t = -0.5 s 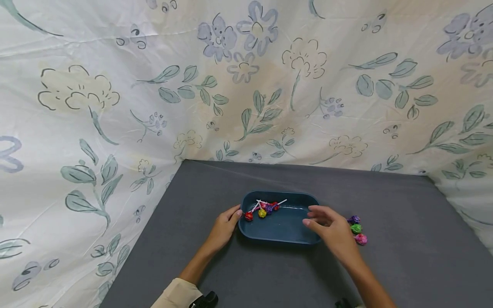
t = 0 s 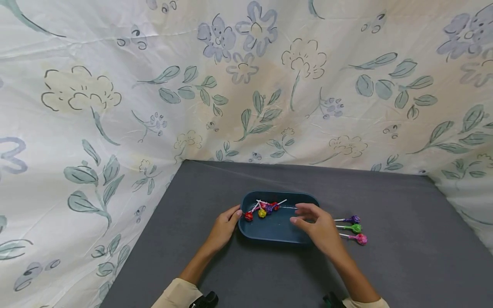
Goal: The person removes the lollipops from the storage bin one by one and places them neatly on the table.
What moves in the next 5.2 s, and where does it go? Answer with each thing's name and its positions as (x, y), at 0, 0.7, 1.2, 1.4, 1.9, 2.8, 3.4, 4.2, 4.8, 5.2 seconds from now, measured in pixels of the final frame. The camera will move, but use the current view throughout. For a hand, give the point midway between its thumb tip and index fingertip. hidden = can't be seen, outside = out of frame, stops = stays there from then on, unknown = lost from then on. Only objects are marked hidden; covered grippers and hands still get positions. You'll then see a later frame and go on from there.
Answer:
yellow lollipop: (262, 212) (262, 212) (262, 212) (262, 212) (262, 212) (258, 216) (259, 221) (272, 213) (284, 212) (296, 212)
right hand: (295, 212) (279, 213) (270, 212) (268, 212) (264, 212) (258, 220) (259, 223) (272, 215) (284, 211) (296, 212)

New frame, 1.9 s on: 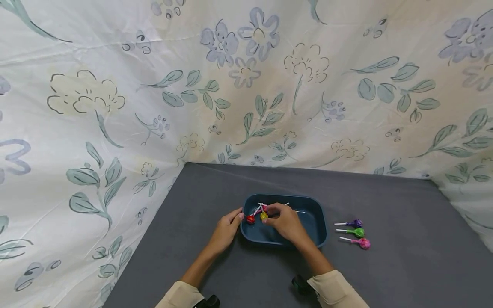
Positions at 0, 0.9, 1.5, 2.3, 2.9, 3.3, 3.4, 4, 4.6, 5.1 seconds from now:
yellow lollipop: (264, 216) (260, 219) (261, 224) (274, 216) (287, 214) (299, 215) (301, 215) (321, 220) (339, 224) (352, 232)
right hand: (266, 216) (260, 223) (261, 227) (274, 218) (286, 215) (298, 216) (300, 216) (320, 220) (336, 225) (351, 232)

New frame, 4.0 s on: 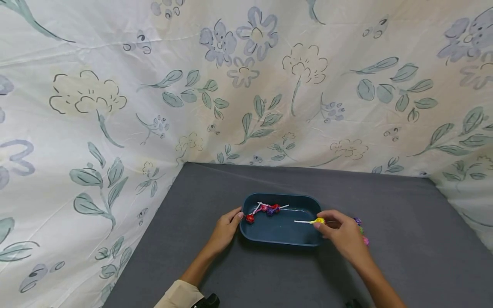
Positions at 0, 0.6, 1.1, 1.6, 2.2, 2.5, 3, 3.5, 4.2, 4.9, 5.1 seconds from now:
yellow lollipop: (318, 222) (338, 224) (350, 232) (360, 238) (365, 243) (366, 246) (364, 247) (361, 251) stops
right hand: (318, 221) (334, 226) (349, 233) (359, 238) (364, 243) (366, 247) (366, 245) (364, 234) (342, 220) (313, 212) (307, 210)

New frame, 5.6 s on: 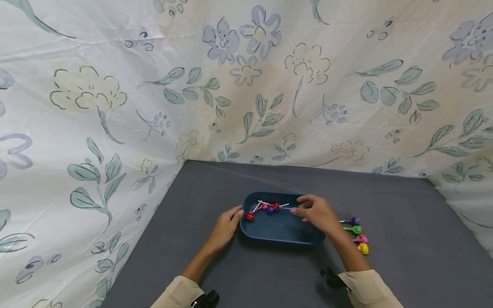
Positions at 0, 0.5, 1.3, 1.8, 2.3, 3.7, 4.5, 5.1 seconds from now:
purple lollipop: (270, 210) (270, 210) (270, 210) (270, 209) (273, 213) (282, 213) (293, 212) (307, 215)
right hand: (296, 206) (289, 205) (278, 204) (273, 207) (269, 212) (281, 212) (294, 212) (307, 215)

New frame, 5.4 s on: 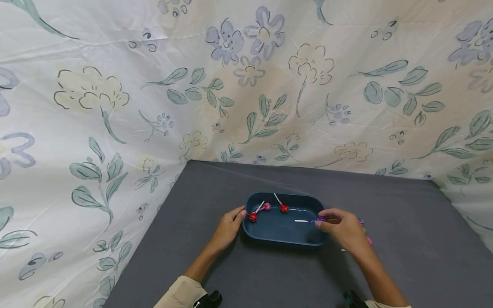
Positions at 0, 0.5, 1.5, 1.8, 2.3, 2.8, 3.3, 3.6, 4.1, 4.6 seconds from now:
purple lollipop: (320, 220) (335, 225) (362, 229) (370, 230) (379, 231) (389, 230) stops
right hand: (319, 220) (335, 223) (364, 225) (372, 225) (384, 228) (395, 229) (397, 229) (397, 228) (395, 218) (383, 207)

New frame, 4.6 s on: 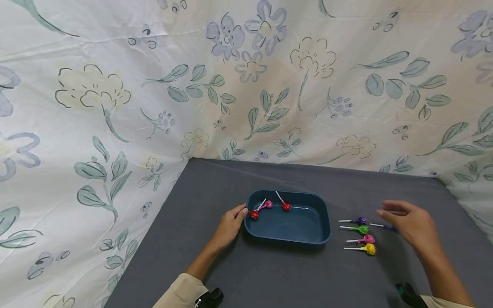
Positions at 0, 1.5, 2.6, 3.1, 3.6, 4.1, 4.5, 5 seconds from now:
right hand: (386, 206) (325, 199) (300, 198) (294, 199) (290, 202) (287, 205) (284, 207) (285, 212)

